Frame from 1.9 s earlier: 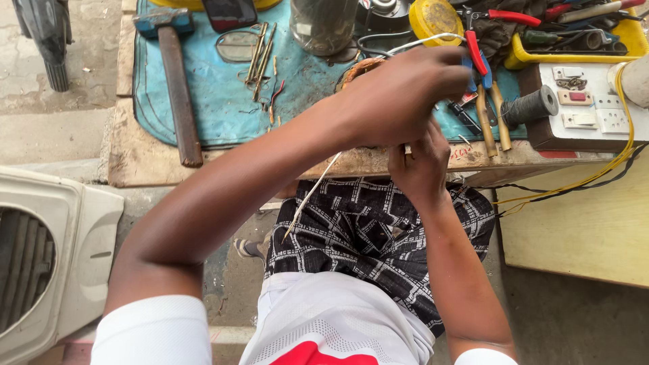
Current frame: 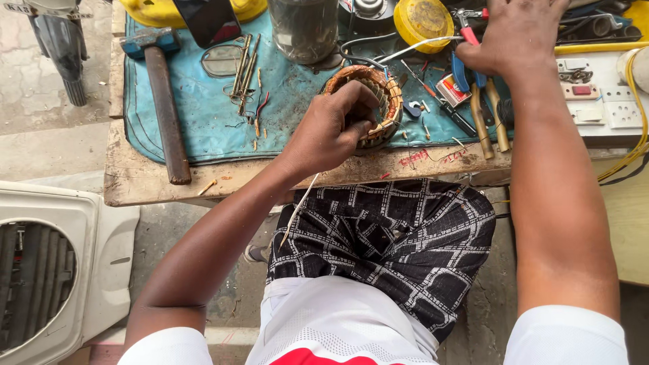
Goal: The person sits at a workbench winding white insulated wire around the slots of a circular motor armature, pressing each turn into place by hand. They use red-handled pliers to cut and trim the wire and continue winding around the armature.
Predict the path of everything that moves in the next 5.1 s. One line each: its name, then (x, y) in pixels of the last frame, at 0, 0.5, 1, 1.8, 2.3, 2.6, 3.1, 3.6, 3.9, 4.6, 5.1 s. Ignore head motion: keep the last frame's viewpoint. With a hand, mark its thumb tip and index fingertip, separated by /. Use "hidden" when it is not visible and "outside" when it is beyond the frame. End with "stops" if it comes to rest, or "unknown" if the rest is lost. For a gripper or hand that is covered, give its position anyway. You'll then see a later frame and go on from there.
red-handled cutting pliers: hidden (439, 200) (354, 187) (360, 168) (361, 168) (362, 167) (482, 243) (498, 103) (506, 34) stops
piece of thin black binding thread: hidden hidden (383, 129) (379, 136) (379, 137) (378, 137) (386, 149) (394, 162) (399, 171) (465, 141) (443, 132)
left hand: (364, 124)/(371, 108) (364, 121)/(371, 105) (365, 123)/(371, 110) (355, 122)/(369, 112) (351, 127)/(371, 114) (352, 125)/(370, 112) (365, 142)/(375, 138) (378, 216)/(385, 205) (387, 206)/(407, 180) (312, 153)/(316, 153) (334, 105)/(341, 83)

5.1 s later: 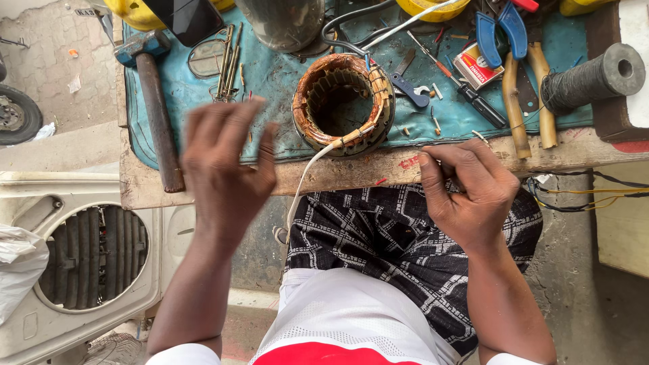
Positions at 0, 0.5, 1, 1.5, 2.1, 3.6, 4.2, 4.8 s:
copper-wound motor armature with white lead wire: (344, 103) (345, 102) (347, 103) (347, 103) (347, 102) (331, 108) stops
piece of thin black binding thread: (418, 150) (397, 150) (397, 146) (395, 135) (383, 136) (350, 162) (351, 157) hidden
left hand: (269, 128)/(267, 103) (368, 130)/(364, 130) (375, 130)/(362, 134) (355, 122)/(366, 110) (347, 115)/(350, 108) (364, 192)/(363, 194) (343, 179)/(356, 167) (353, 165)/(364, 158)
right hand: (424, 151)/(430, 150) (413, 159)/(415, 154) (407, 150)/(408, 143) (398, 138)/(402, 133) (388, 137)/(392, 132) (366, 174)/(362, 161) (372, 172)/(363, 155) (370, 167)/(356, 154)

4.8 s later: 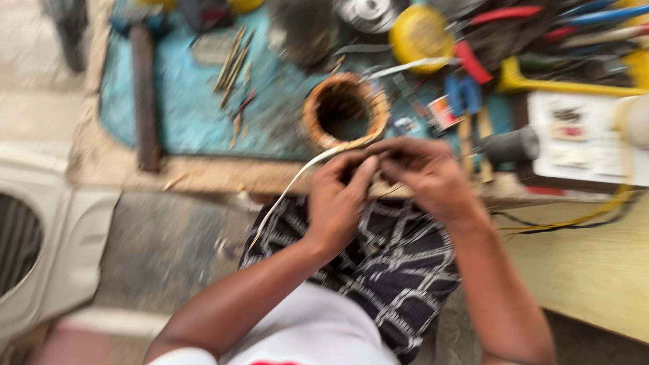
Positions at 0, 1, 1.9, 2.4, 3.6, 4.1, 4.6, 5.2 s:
piece of thin black binding thread: hidden (376, 151) (393, 158) hidden (381, 146) (380, 146) (381, 155) (382, 167)
left hand: (373, 160)/(378, 158) (369, 161)/(368, 163) (369, 145)/(399, 130) (377, 152)/(410, 118) (371, 144)/(377, 131) (371, 139)/(371, 132) (371, 123)/(359, 124) (342, 143)/(354, 135)
right hand: (382, 165)/(372, 153) (383, 161)/(389, 144) (395, 167)/(394, 159) (445, 172)/(452, 163) (386, 157)/(391, 151) (387, 157)/(394, 154) (394, 158)/(401, 158) (388, 167)/(389, 162)

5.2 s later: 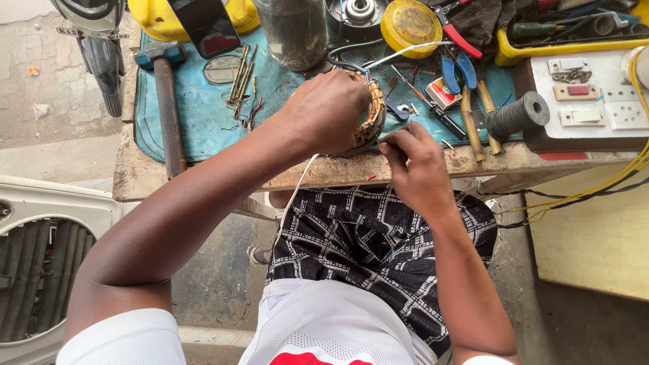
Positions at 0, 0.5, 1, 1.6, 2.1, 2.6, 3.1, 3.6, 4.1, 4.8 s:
copper-wound motor armature with white lead wire: (345, 112) (340, 108) (340, 99) (333, 108) (333, 110) (333, 108) (335, 108) stops
piece of thin black binding thread: (378, 145) hidden hidden (362, 132) (363, 113) (364, 111) (366, 111) (367, 105) (368, 121) (366, 125)
left hand: (337, 126)/(348, 118) (360, 117)/(346, 114) (361, 107)/(339, 108) (360, 116)/(365, 122) (362, 123)/(364, 125) (359, 127)/(355, 119) (350, 141)/(364, 113) (359, 125)/(357, 115) (361, 122)/(356, 126) (365, 125)/(358, 127)
right hand: (384, 144)/(384, 139) (395, 126)/(384, 134) (387, 117)/(380, 131) (376, 146)/(359, 136) (367, 117)/(367, 110) (369, 117)/(368, 110) (370, 114)/(368, 107) (370, 114)/(370, 102) (367, 128)/(391, 104) (366, 129)/(394, 93)

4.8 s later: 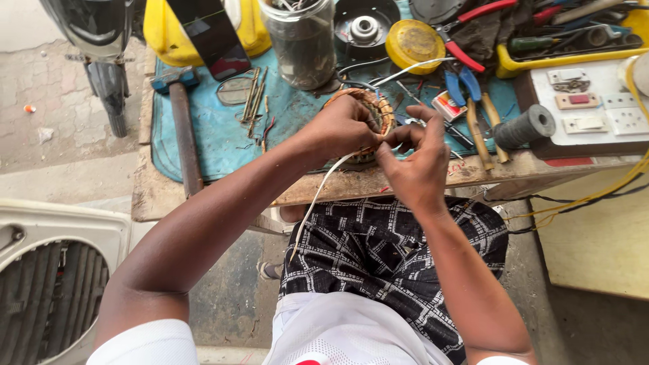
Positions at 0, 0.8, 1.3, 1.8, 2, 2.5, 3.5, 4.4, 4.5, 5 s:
left hand: (381, 141)/(374, 142) (377, 141)/(374, 140) (367, 126)/(362, 129) (372, 125)/(357, 130) (369, 126)/(355, 131) (378, 130)/(377, 138) (385, 141)/(382, 134) (385, 141)/(375, 145) (385, 144)/(374, 147) (386, 139)/(380, 141)
right hand: (383, 145)/(410, 110) (386, 146)/(388, 137) (396, 145)/(393, 146) (404, 131)/(400, 141) (401, 131)/(400, 142) (402, 161)/(389, 155) (395, 134)/(394, 130) (387, 143)/(389, 135) (388, 143)/(391, 136) (389, 145)/(418, 130)

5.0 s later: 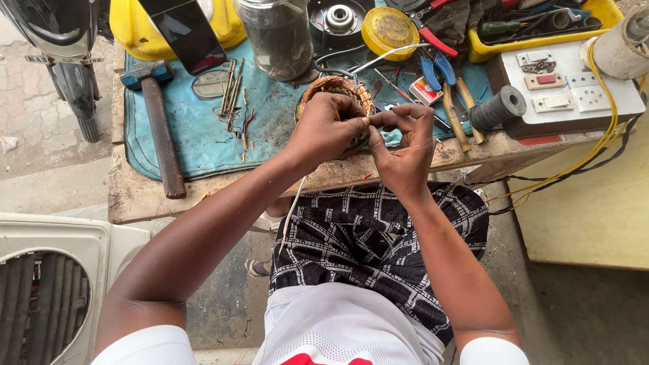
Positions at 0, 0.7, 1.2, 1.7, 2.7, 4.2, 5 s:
copper-wound motor armature with white lead wire: (336, 114) (336, 112) (335, 113) (333, 113) (334, 109) (317, 116) (327, 104)
left hand: (366, 123)/(360, 126) (365, 124)/(362, 126) (352, 122)/(348, 119) (346, 118)/(341, 116) (351, 110)/(333, 114) (358, 129)/(369, 101) (372, 120)/(375, 100)
right hand: (369, 128)/(396, 112) (371, 128)/(393, 100) (371, 135)/(373, 117) (371, 131)/(368, 133) (374, 120)/(381, 124) (376, 135)/(385, 138) (385, 117)/(395, 111)

